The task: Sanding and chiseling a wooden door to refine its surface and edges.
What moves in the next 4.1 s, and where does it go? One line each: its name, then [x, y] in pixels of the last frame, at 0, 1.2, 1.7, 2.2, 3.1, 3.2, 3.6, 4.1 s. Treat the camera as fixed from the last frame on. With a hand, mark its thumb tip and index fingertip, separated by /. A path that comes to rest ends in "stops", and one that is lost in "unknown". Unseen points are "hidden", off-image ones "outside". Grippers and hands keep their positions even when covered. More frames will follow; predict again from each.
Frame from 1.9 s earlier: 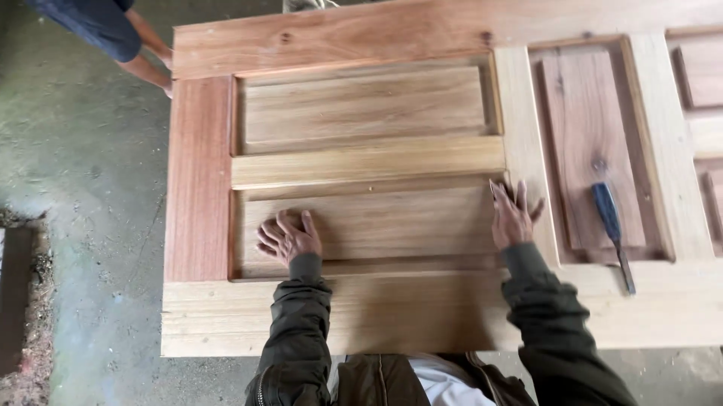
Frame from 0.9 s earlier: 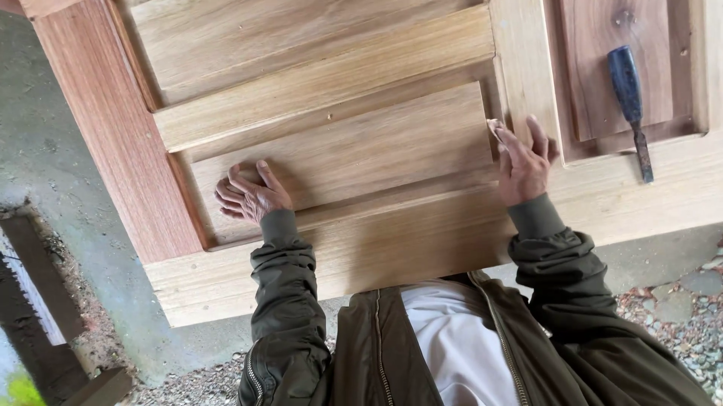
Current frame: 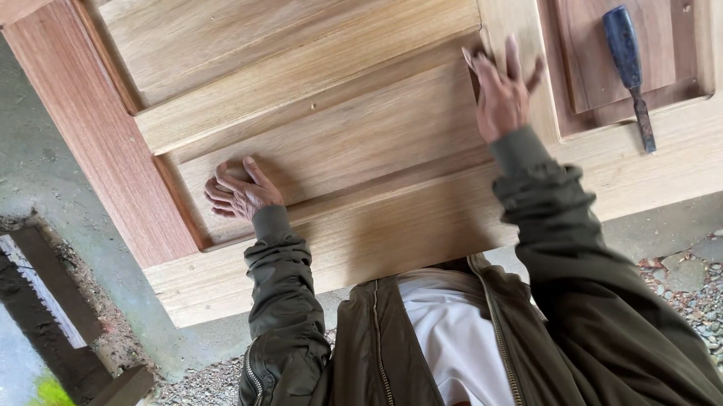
small folded piece of sandpaper: [469, 59] [493, 114] [480, 84] [483, 81] [473, 58] [488, 98] hidden hidden
right hand: [491, 82]/[474, 67] [500, 138]/[489, 120] [493, 101]/[479, 94] [513, 113]/[482, 83] [499, 84]/[468, 56] [507, 111]/[480, 92] [502, 91]/[473, 57] unknown

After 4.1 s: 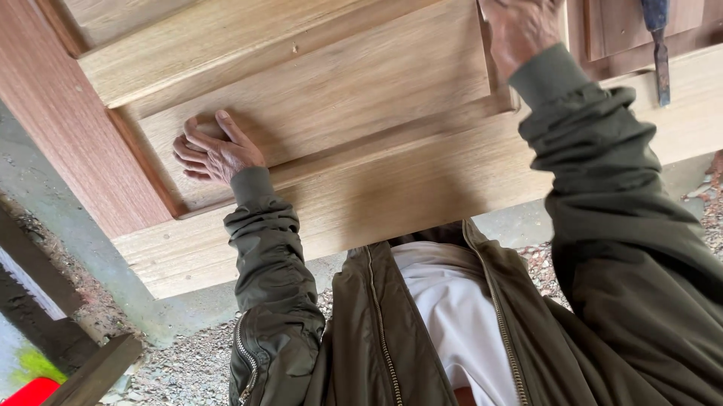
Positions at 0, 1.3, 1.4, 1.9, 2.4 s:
small folded piece of sandpaper: hidden hidden hidden [463, 120] [490, 75]
left hand: [219, 113]/[191, 119] [219, 112]/[191, 118] [219, 112]/[191, 117] [465, 113]/[467, 126] [494, 73]/[493, 70]

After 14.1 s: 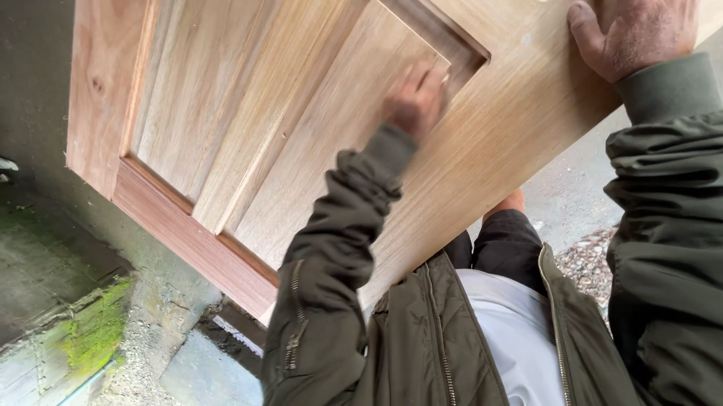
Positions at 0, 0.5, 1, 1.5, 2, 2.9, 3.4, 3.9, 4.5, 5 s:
small folded piece of sandpaper: [442, 77] [425, 92] [410, 107] [409, 147] [408, 136] [349, 220] [310, 264] [329, 246] [362, 209] [299, 278]
left hand: [438, 81]/[439, 78] [441, 67]/[452, 68] [415, 104]/[414, 100] [359, 191]/[364, 193] [331, 299]/[325, 313] [330, 299]/[327, 322] stops

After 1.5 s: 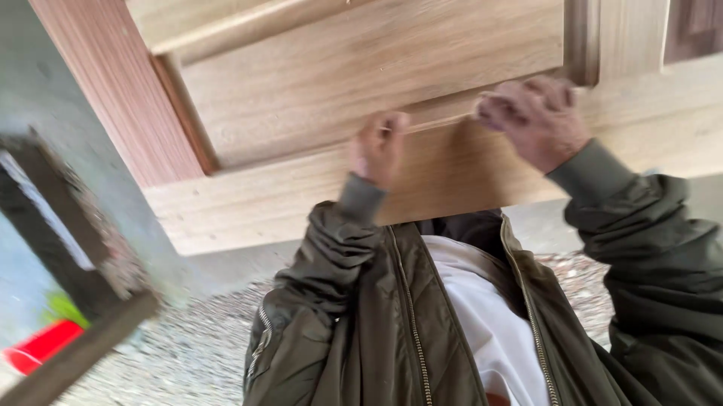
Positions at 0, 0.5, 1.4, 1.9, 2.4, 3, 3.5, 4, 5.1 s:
small folded piece of sandpaper: [480, 109] [473, 98] [367, 139] [273, 159] [323, 153] [389, 137] [248, 166] [447, 123] [439, 108]
left hand: [401, 118]/[400, 122] [267, 208]/[245, 218] [264, 207]/[243, 229] [264, 207]/[239, 231] [262, 208]/[238, 229] [264, 206]/[241, 227] [264, 206]/[240, 228] [263, 208]/[242, 227] [256, 210]/[239, 229]
right hand: [493, 117]/[483, 102] [486, 99]/[471, 93] [369, 135]/[356, 134] [277, 152]/[268, 151] [324, 149]/[311, 150] [393, 128]/[374, 132] [250, 166]/[250, 158] [458, 113]/[435, 122] [434, 107]/[451, 106]

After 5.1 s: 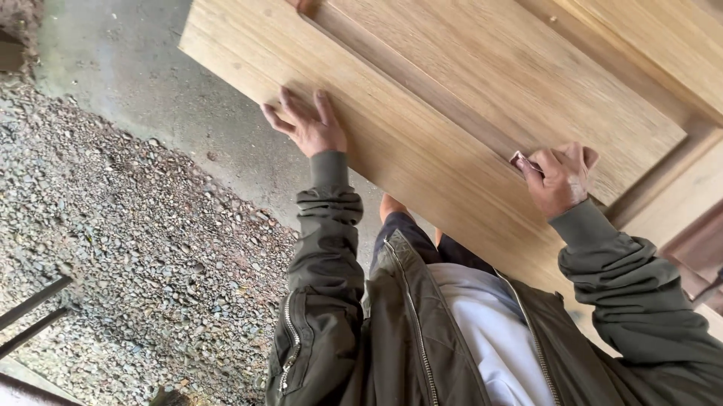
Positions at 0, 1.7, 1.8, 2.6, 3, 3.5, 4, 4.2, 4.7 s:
small folded piece of sandpaper: [520, 161] hidden hidden [432, 93] [432, 96] [419, 89] [355, 38] [477, 136] [621, 246]
left hand: [319, 91]/[278, 89] [320, 97]/[280, 91] [321, 96]/[281, 90] [317, 91]/[277, 85] [315, 93]/[276, 86] [273, 65]/[231, 54] [271, 56]/[239, 35] [324, 55]/[295, 20] [554, 235]/[563, 193]

